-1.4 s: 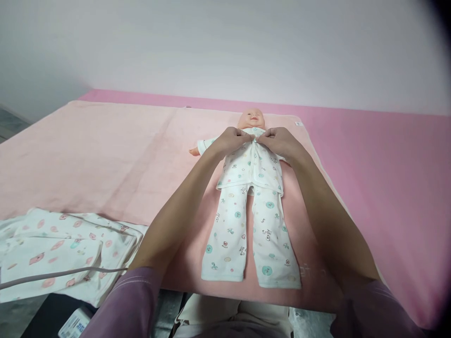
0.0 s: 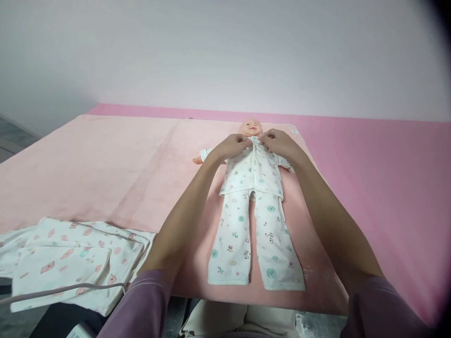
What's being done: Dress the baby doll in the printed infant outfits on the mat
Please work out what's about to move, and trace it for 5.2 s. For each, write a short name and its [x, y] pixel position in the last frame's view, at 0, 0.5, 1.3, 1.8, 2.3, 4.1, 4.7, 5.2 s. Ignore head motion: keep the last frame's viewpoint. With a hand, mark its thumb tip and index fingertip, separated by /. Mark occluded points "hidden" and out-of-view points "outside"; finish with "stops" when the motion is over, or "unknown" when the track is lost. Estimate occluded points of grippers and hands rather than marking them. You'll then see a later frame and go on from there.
teal-print baby shirt: [252, 169] [251, 168] [252, 168] [252, 162] stops
teal-print baby pants: [254, 235] [254, 235] [254, 235] [254, 235] [254, 235] [254, 235] [255, 224] [257, 238]
left hand: [252, 145]/[246, 149] [252, 137]/[245, 143] [253, 136]/[250, 139] [247, 159]/[240, 155] [248, 180]/[242, 177] [220, 140]/[217, 142] [252, 172]/[238, 169] [251, 213]/[239, 195]
right hand: [259, 139]/[260, 142] [254, 140]/[256, 139] [255, 139]/[257, 140] [262, 160]/[263, 152] [265, 183]/[270, 185] [285, 145]/[289, 144] [264, 175]/[275, 173] [271, 225]/[275, 201]

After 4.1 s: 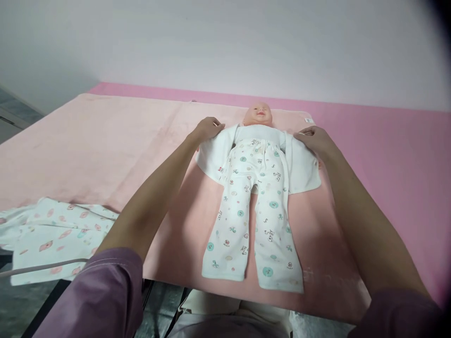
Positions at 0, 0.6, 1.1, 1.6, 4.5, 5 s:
teal-print baby pants: [254, 210] [253, 205] [255, 211] [256, 216] hidden [81, 205]
left hand: [224, 126]/[220, 129] [256, 164]/[240, 159] [251, 208]/[240, 187] [250, 248]/[235, 213] unknown
right hand: [296, 135]/[301, 134] [269, 168]/[282, 166] [272, 223]/[279, 197] [268, 257]/[280, 216] unknown

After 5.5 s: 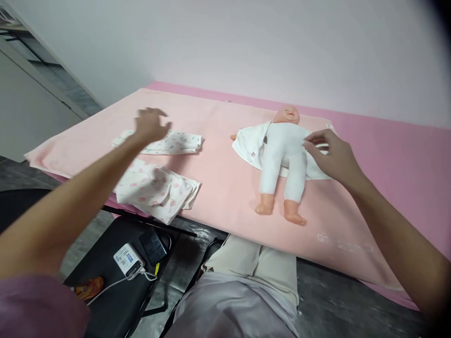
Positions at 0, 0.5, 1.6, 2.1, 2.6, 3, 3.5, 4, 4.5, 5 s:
baby doll with white body: [285, 142] [279, 147] [288, 143] [288, 151] [284, 147] [281, 145] [284, 143] [286, 142] [401, 158] [430, 179]
teal-print baby shirt: [257, 144] [270, 145] [263, 148] [287, 152] [307, 157] [303, 159] [282, 149] stops
left hand: [179, 120]/[172, 115] [262, 131]/[261, 129] [236, 114]/[230, 107] [308, 145]/[309, 133] [303, 142]/[305, 129] [297, 131]/[295, 119] [284, 125]/[284, 121] [265, 129]/[258, 128] [374, 139]/[352, 136] [391, 151]/[382, 148]
right hand: [307, 145]/[307, 141] [264, 135]/[266, 128] [284, 125]/[283, 119] [311, 146]/[308, 139] [318, 151]/[316, 140] [315, 158]/[316, 150] [338, 143]/[339, 131] [320, 134]/[327, 138] [439, 151]/outside outside

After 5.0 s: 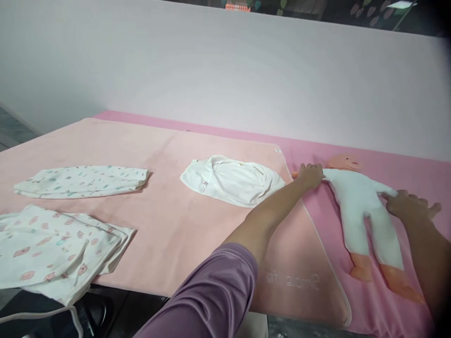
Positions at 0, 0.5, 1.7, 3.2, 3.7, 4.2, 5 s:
teal-print baby shirt: [233, 181] [233, 181] [238, 201] [236, 215] [254, 181] [258, 194] [242, 214]
left hand: [324, 174]/[319, 171] [292, 193]/[294, 186] [201, 187]/[200, 179] [215, 190]/[216, 178] [215, 127]/[214, 125] [243, 137]/[232, 125] [289, 149]/[237, 167]
right hand: [377, 193]/[391, 188] [385, 183]/[393, 177] [276, 201]/[275, 198] [260, 197]/[273, 197] [324, 151]/[370, 191] [338, 162]/[336, 171] [257, 183]/[284, 206]

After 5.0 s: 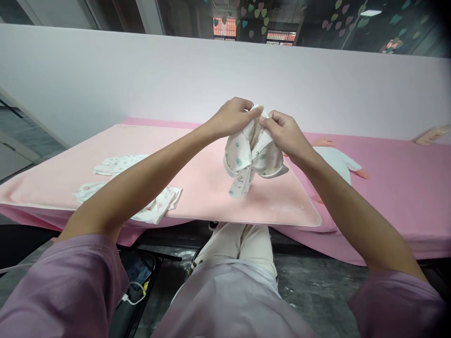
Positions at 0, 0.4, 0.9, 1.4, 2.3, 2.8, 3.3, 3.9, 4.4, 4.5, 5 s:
teal-print baby shirt: [252, 150] [249, 142] [242, 154] [249, 155] [155, 153] [154, 160] stops
pink-print baby shirt: [155, 204] [155, 204] [155, 204] [155, 204] [155, 204] [155, 204] [148, 201] [140, 197] [152, 175] [216, 176] [270, 212]
left hand: [266, 107]/[251, 120] [268, 116]/[261, 104] [268, 109]/[265, 100] [271, 123]/[261, 119] [122, 144]/[120, 150] [140, 180]/[125, 177] unknown
right hand: [259, 118]/[268, 129] [254, 128]/[259, 117] [243, 135]/[253, 130] [249, 130]/[255, 130] [249, 244]/[249, 240] [208, 257]/[207, 258] [214, 262]/[213, 265] [217, 271]/[216, 273] [226, 250]/[225, 242] [228, 236]/[234, 210] [260, 228]/[263, 207]

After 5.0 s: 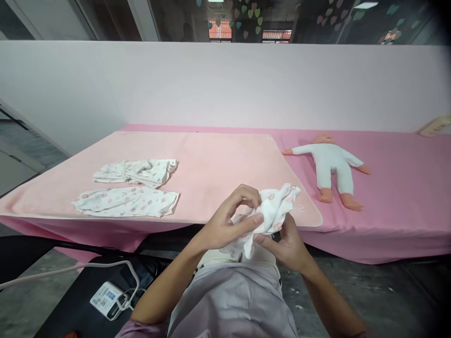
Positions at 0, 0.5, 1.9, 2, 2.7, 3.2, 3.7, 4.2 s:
pink-print baby shirt: [266, 216] [245, 240] [241, 178] [240, 175] [239, 172] [239, 171] stops
left hand: [264, 218]/[259, 210] [216, 187]/[210, 190] [199, 156]/[193, 155] [197, 155]/[192, 155] [231, 161]/[235, 159] [234, 160]/[235, 160] [239, 158]/[239, 159] [245, 157]/[244, 156]
right hand: [254, 233]/[258, 211] [287, 218]/[280, 202] unknown

